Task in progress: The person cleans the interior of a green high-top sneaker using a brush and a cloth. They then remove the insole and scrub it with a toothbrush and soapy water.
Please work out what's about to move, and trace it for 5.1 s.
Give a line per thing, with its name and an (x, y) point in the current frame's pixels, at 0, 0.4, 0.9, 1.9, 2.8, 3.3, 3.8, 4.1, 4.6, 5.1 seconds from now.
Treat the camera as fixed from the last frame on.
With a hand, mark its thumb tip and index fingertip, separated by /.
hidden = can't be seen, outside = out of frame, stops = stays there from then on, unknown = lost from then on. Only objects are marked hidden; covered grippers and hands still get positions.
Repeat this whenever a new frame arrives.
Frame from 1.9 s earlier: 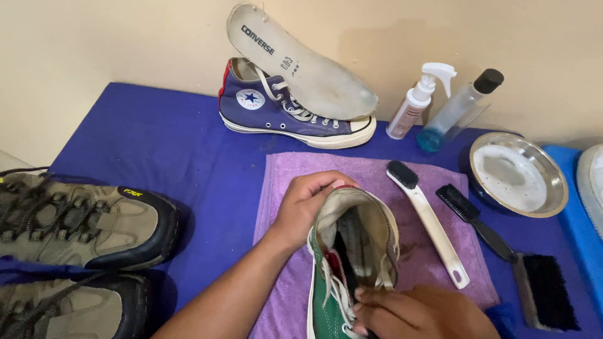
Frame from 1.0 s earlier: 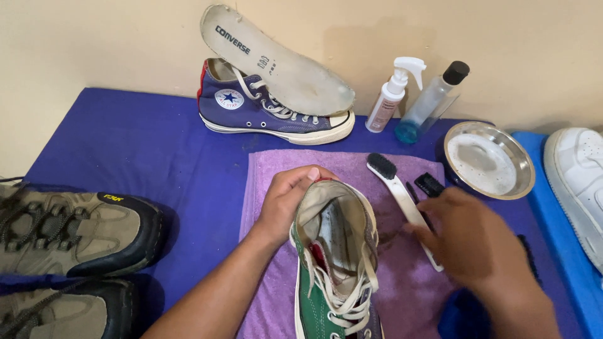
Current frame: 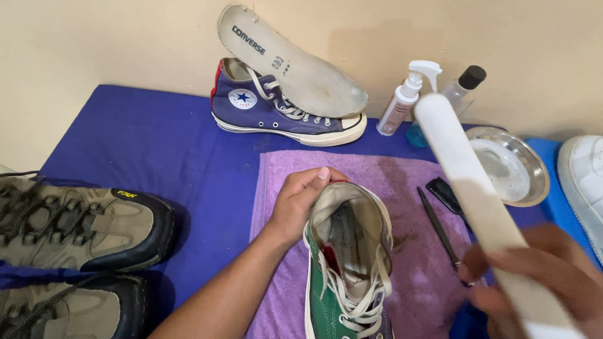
white long-handled brush: (490, 221) (414, 300) (353, 281) (341, 268) (344, 275) (332, 291) (340, 280) (340, 289) (335, 280) (338, 280)
left hand: (327, 170)/(348, 184) (328, 167)/(352, 180) (329, 170)/(349, 184) (335, 174)/(352, 188) (331, 191)/(361, 201) (343, 194)/(381, 192) (324, 181)/(366, 186) (329, 180)/(348, 214) (331, 183)/(344, 215) (333, 184)/(341, 215)
right hand: (476, 291)/(481, 248) (478, 321)/(460, 302) (345, 314)/(358, 296) (358, 294)/(342, 280) (359, 303)/(349, 304) (339, 323)/(338, 298) (370, 317)/(356, 300) (380, 314)/(362, 298) (343, 306)/(337, 311) (358, 326)/(343, 320)

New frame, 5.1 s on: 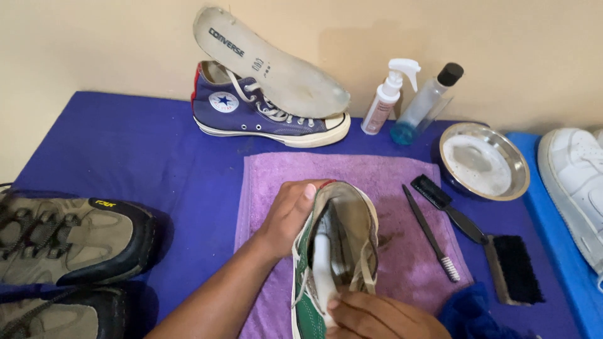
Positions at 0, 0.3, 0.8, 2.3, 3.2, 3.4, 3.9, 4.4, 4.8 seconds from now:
white long-handled brush: (324, 281) (335, 296) (317, 274) (321, 264) (335, 266) (357, 282) (354, 265) (362, 297) (368, 291)
left hand: (313, 184)/(326, 215) (314, 185)/(328, 213) (313, 185)/(326, 214) (314, 184)/(320, 213) (316, 183)/(325, 213) (318, 183)/(333, 210) (317, 182)/(324, 212) (317, 182)/(329, 210) (319, 183)/(339, 205)
right hand: (347, 327)/(331, 321) (334, 316)/(327, 292) (316, 291)/(310, 280) (312, 300)/(314, 292) (338, 308)/(334, 286) (356, 318)/(351, 292) (375, 314)/(359, 279) (391, 318)/(387, 308) (408, 319)/(388, 306)

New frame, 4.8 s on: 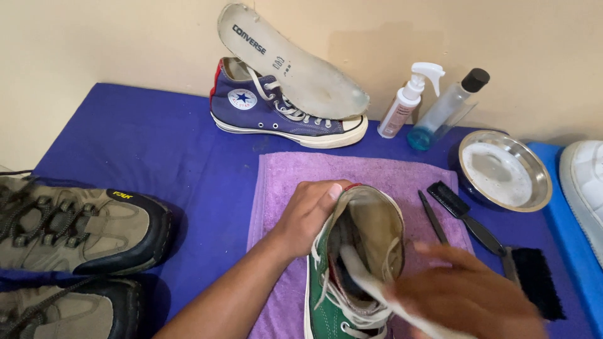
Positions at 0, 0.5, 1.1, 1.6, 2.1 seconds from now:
white long-handled brush: (386, 297) (364, 274) (368, 278) (361, 284) (374, 299)
left hand: (338, 184)/(354, 207) (338, 185)/(356, 203) (339, 184)/(343, 214) (337, 184)/(339, 215) (337, 185)/(349, 210)
right hand: (430, 328)/(406, 313) (368, 310)/(370, 288) (382, 305)/(376, 279) (373, 329)/(382, 312) (408, 307)/(389, 279)

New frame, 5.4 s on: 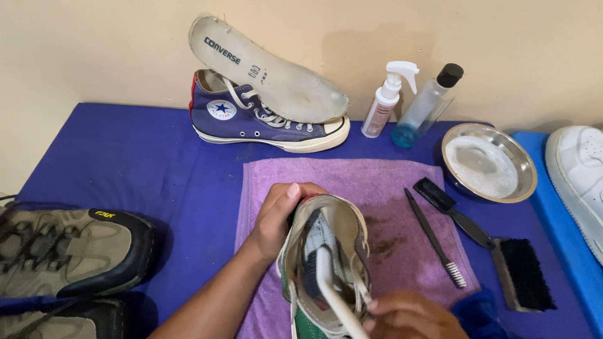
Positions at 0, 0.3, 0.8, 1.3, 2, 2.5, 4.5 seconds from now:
white long-handled brush: (339, 306) (317, 282) (366, 317) (323, 295) (336, 312) (503, 269) hidden
dark blue cloth: (481, 316) (481, 316) (481, 316) (481, 316) (481, 316) (481, 316) (412, 283)
left hand: (299, 188)/(332, 204) (306, 189)/(320, 218) (306, 190)/(302, 220) (305, 190)/(304, 220) (311, 182)/(299, 216) (310, 180)/(305, 217) (307, 183)/(314, 221)
right hand: (378, 338)/(371, 314) (305, 307)/(319, 300) (371, 321)/(369, 307) (333, 329)/(331, 307) (353, 330)/(355, 306) (550, 250)/(551, 257) (497, 289)/(478, 220)

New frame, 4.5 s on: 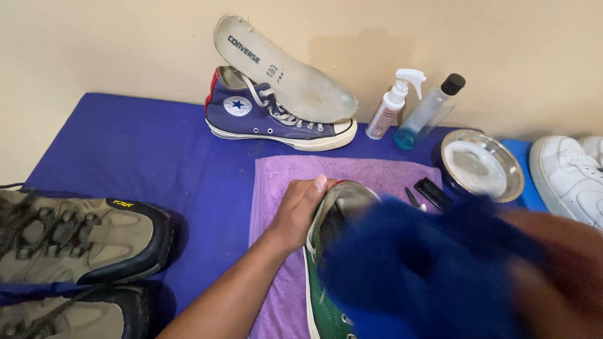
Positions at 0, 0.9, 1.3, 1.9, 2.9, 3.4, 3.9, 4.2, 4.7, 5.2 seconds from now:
green high-top sneaker: (328, 259) (331, 262) (333, 268) (333, 260) (334, 267) (340, 268) (340, 268) (342, 268) (339, 266) (352, 276)
dark blue cloth: (424, 268) (328, 285) (324, 288) (326, 244) (305, 268) (308, 268) (321, 272) (316, 273) (321, 283) (495, 312)
left hand: (323, 178)/(326, 213) (324, 182)/(353, 205) (326, 181)/(356, 209) (319, 174)/(353, 206) (316, 168)/(358, 206) stops
right hand: (502, 270)/(482, 212) (348, 262)/(352, 262) (338, 265)/(333, 240) (296, 288)/(325, 232) (275, 293)/(316, 221) (279, 298)/(317, 228) (314, 326)/(325, 267) (298, 318)/(323, 245) (307, 306)/(324, 264) outside/(468, 318)

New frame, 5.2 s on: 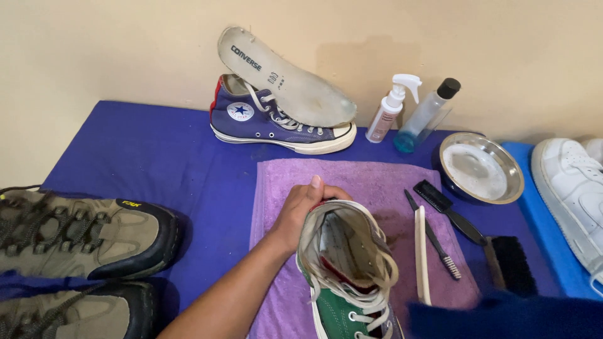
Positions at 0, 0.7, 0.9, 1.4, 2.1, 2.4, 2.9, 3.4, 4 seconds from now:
green high-top sneaker: (349, 278) (353, 280) (342, 275) (349, 273) (349, 269) (347, 268) (353, 272) (349, 276) (261, 166)
dark blue cloth: (499, 318) (493, 323) (489, 326) (489, 326) hidden hidden hidden hidden hidden
left hand: (318, 177)/(357, 210) (325, 179)/(349, 209) (322, 179)/(341, 215) (303, 169)/(312, 212) (302, 168)/(307, 209) (302, 166)/(310, 208) (309, 202)/(352, 183) (313, 176)/(320, 216) outside/(139, 58)
right hand: outside/(472, 325) (434, 329)/(437, 334) (340, 274)/(339, 252) (380, 265)/(377, 264) (375, 251)/(362, 254) (386, 288)/(369, 307) (407, 234)/(383, 231) (392, 280)/(371, 265) (424, 217)/(402, 195)

